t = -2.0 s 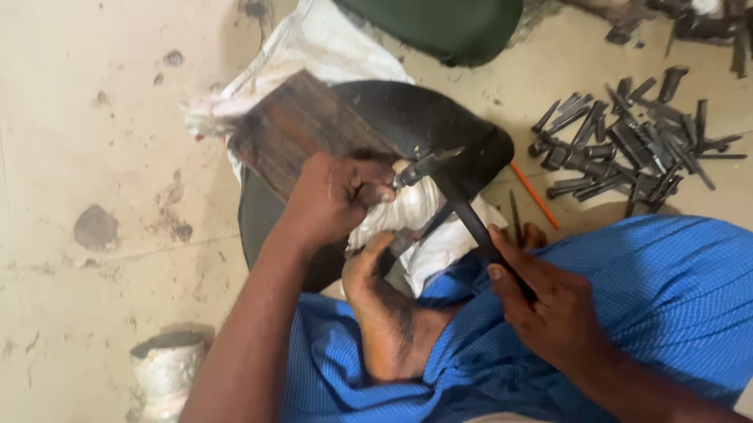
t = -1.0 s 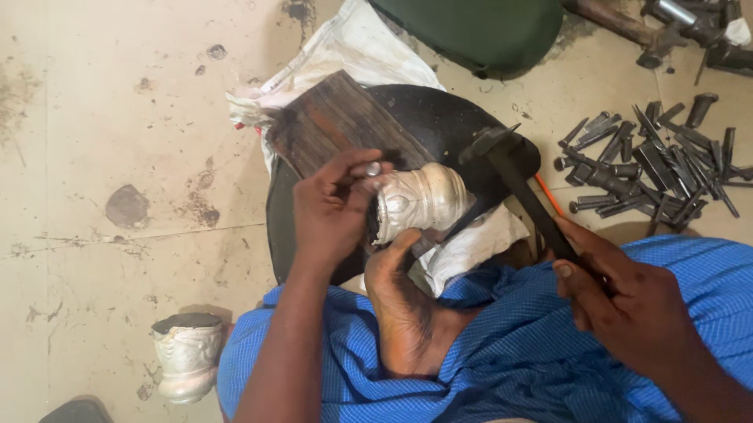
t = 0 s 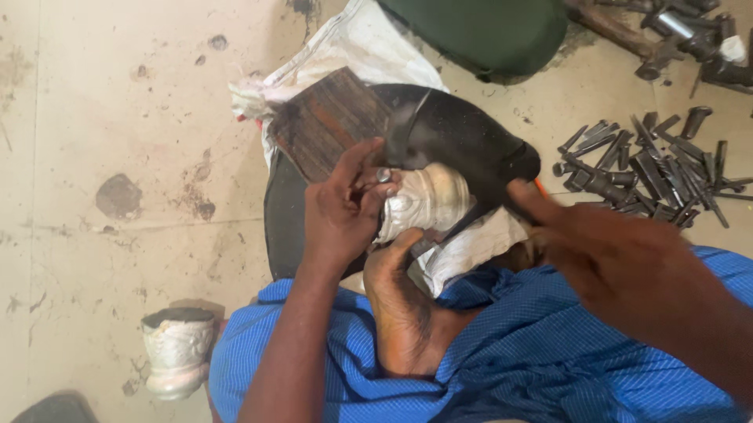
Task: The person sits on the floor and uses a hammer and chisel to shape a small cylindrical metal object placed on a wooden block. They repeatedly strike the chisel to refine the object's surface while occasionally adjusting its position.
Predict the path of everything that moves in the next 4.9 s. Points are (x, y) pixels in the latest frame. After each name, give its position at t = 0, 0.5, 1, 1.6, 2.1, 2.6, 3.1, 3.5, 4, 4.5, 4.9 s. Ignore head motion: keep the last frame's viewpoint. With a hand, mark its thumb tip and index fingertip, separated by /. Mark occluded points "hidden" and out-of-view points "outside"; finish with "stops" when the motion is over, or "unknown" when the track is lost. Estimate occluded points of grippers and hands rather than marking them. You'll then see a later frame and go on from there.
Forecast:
black-handled hammer: (480, 176) (548, 263) (711, 253) (594, 249) (694, 132) (657, 152) (683, 146) (730, 131) outside outside outside
small steel chisel: (381, 177) (439, 291) (493, 285) (498, 242) (508, 179) (552, 140) (608, 116) (641, 102) (669, 90) (689, 83) (695, 77)
left hand: (388, 183)/(380, 140) (450, 294)/(431, 248) (498, 295)/(488, 240) (493, 253)/(499, 191) (499, 195)/(514, 130) (549, 154)/(563, 92) (602, 129)/(625, 65) (630, 115)/(663, 55) (655, 101)/(692, 42) (678, 97)/(714, 38) (684, 94)/(718, 35)
right hand: (548, 252)/(532, 196) (686, 390)/(656, 321) outside (698, 339)/(679, 271) (737, 247)/(731, 181) (739, 220)/(725, 163) outside outside outside outside outside

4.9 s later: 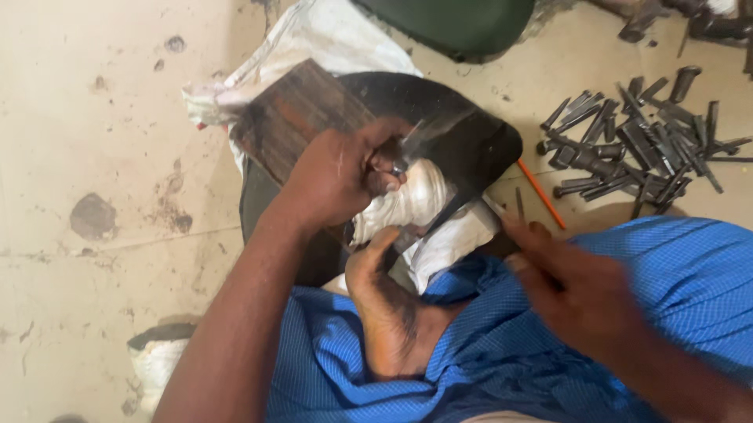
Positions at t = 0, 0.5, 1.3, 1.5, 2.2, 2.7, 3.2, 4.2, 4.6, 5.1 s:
black-handled hammer: (482, 206) (549, 158) (490, 178) (533, 173) (456, 188) (456, 188) (459, 160) (464, 103) (416, 11) outside
small steel chisel: (398, 168) (410, 159) (406, 131) (326, 82) hidden hidden (233, 189) (13, 44) (67, 8) outside
embossed silver cylindrical vessel: (404, 200) (404, 200) (404, 200) (404, 200) (345, 156) (264, 121) (268, 125) (259, 62) stops
left hand: (394, 183)/(408, 129) (408, 172)/(425, 125) (400, 140)/(419, 91) (339, 101)/(339, 59) (283, 114)/(288, 122) (251, 148)/(262, 166) (236, 170)/(244, 166) (37, 44)/outside (91, 8)/outside outside
right hand: (532, 256)/(535, 205) (544, 244)/(553, 193) (531, 233)/(534, 186) (551, 231)/(552, 194) (339, 144)/(358, 143) (240, 144)/(232, 53) (264, 151)/(193, 101) (439, 129)/(445, 90) (416, 34)/outside outside

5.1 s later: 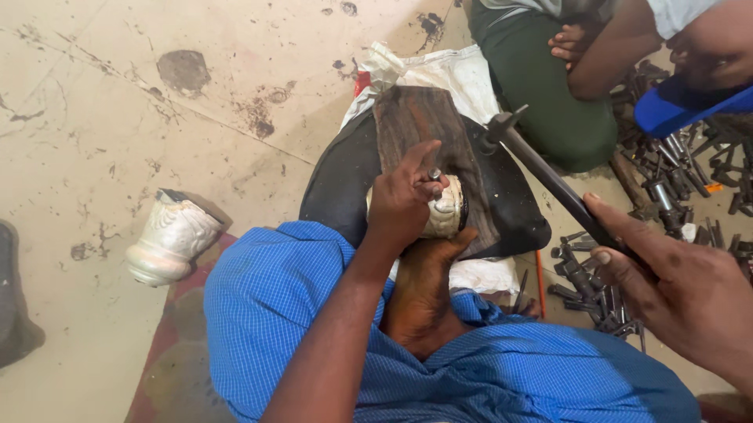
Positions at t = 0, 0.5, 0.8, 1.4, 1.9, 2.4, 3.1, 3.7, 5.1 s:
black-handled hammer: (559, 190) (506, 166) (520, 126) (572, 92) (492, 179) (554, 141) (612, 184) (602, 211) (547, 271)
small steel chisel: (433, 176) (414, 151) (407, 148) (407, 150) (410, 163) (411, 173) (395, 194) (447, 211) (478, 251)
left hand: (442, 179)/(437, 143) (418, 161)/(418, 117) (413, 157)/(409, 109) (405, 151)/(408, 111) (408, 168)/(409, 122) (413, 175)/(407, 138) (409, 195)/(379, 155) (458, 219)/(448, 172) (485, 249)/(483, 207)
right hand: (604, 263)/(600, 204) (556, 237)/(536, 169) (590, 224)/(583, 155) (610, 222)/(606, 155) (573, 268)/(546, 194) (604, 250)/(588, 173) (636, 282)/(654, 211) (651, 299)/(654, 244) (617, 331)/(614, 292)

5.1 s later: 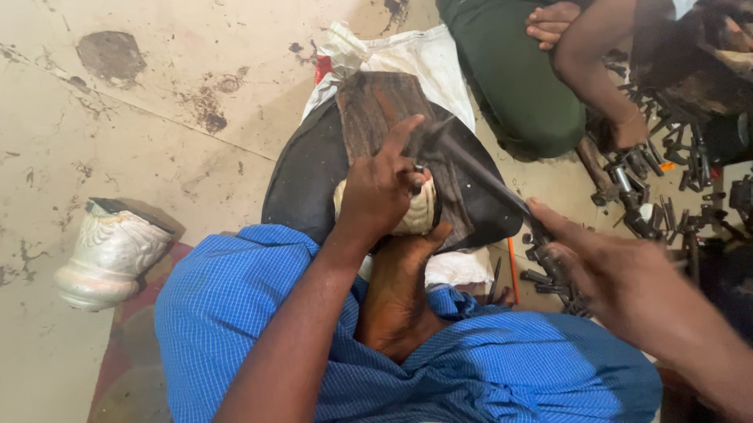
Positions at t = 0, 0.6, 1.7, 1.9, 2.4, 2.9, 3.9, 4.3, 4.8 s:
black-handled hammer: (497, 190) (627, 142) (521, 211) (593, 192) (539, 203) (549, 195) (587, 191) (531, 166) (476, 122)
small steel chisel: (416, 170) (429, 169) (449, 176) (454, 176) (456, 169) (461, 163) (396, 139) (405, 129) (391, 134)
left hand: (426, 169)/(418, 114) (437, 171)/(435, 121) (450, 184)/(458, 136) (455, 178)/(469, 134) (458, 175)/(471, 131) (459, 166)/(479, 126) (404, 147)/(407, 121) (411, 135)/(415, 110) (395, 145)/(400, 115)
right hand: (573, 243)/(569, 201) (604, 231)/(603, 184) (561, 274)/(560, 239) (585, 266)/(589, 230) (566, 270)/(571, 236) (563, 260)/(572, 225) (583, 247)/(596, 207) (554, 227)/(559, 178) (503, 197)/(507, 143)

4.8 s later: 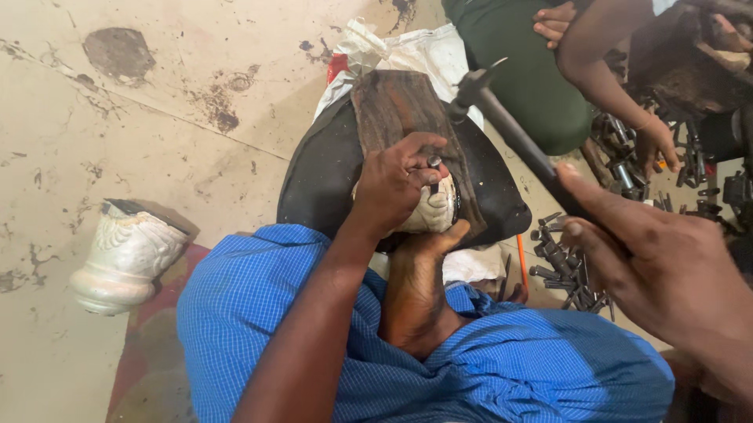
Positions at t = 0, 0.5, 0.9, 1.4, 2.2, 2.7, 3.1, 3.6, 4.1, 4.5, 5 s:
black-handled hammer: (532, 155) (508, 192) (518, 171) (535, 155) (502, 185) (557, 165) (490, 186) (572, 188) (476, 201) (489, 185) (482, 171)
small steel chisel: (432, 162) (426, 178) (419, 180) (419, 180) (415, 173) (417, 173) (415, 173) (418, 174) (409, 172) (410, 165) (413, 149)
left hand: (437, 173)/(443, 143) (435, 185)/(425, 147) (429, 186)/(417, 152) (426, 183)/(415, 154) (420, 175)/(420, 165) (428, 175)/(411, 148) (422, 175)/(417, 160) (424, 171)/(414, 146) (413, 172)/(412, 154) (415, 166)/(407, 140) (418, 152)/(424, 138)
right hand: (564, 235)/(566, 177) (572, 268)/(554, 220) (582, 258)/(566, 191) (584, 268)/(561, 193) (564, 267)/(539, 198) (601, 249)/(612, 193) (560, 265)/(534, 202) (592, 257)/(610, 200) (545, 261)/(527, 206) (545, 257)/(525, 198) (548, 244)/(525, 176)

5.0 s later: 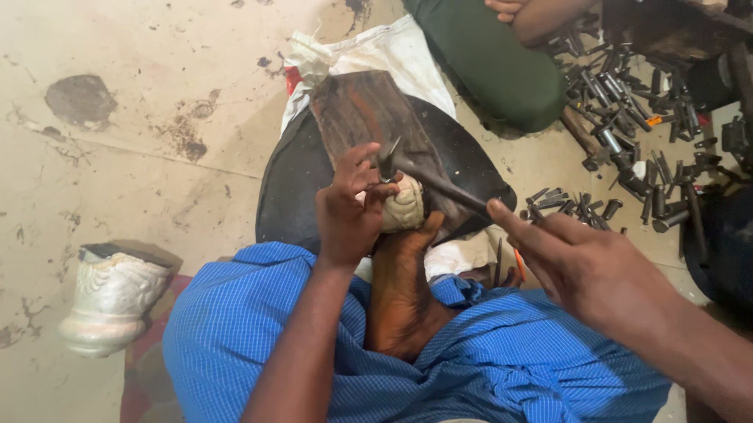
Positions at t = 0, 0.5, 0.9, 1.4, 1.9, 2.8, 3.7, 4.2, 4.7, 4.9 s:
black-handled hammer: (459, 195) (487, 150) (464, 181) (468, 178) (534, 160) (549, 177) (584, 168) (511, 206) (430, 152) (457, 157)
small steel chisel: (385, 180) (380, 170) (381, 166) (384, 160) (391, 159) (421, 159) (434, 167) (437, 172) (305, 204) (326, 136)
embossed silver cylindrical vessel: (385, 203) (385, 203) (385, 203) (385, 203) (385, 203) (385, 203) (385, 203) (385, 203) (372, 213) (376, 189)
left hand: (392, 181)/(394, 168) (387, 170)/(372, 134) (392, 165)/(376, 130) (387, 165)/(381, 125) (394, 163)/(394, 124) (418, 167)/(426, 123) (429, 174)/(442, 122) (426, 173)/(451, 129) (304, 199)/(301, 183) (324, 128)/(327, 116)
right hand: (538, 263)/(503, 197) (534, 241)/(522, 188) (524, 243)/(515, 192) (523, 250)/(518, 197) (546, 238)/(553, 192) (555, 241)/(560, 205) (583, 234)/(592, 191) (530, 245)/(531, 207) (421, 171)/(415, 164) (440, 182)/(436, 178)

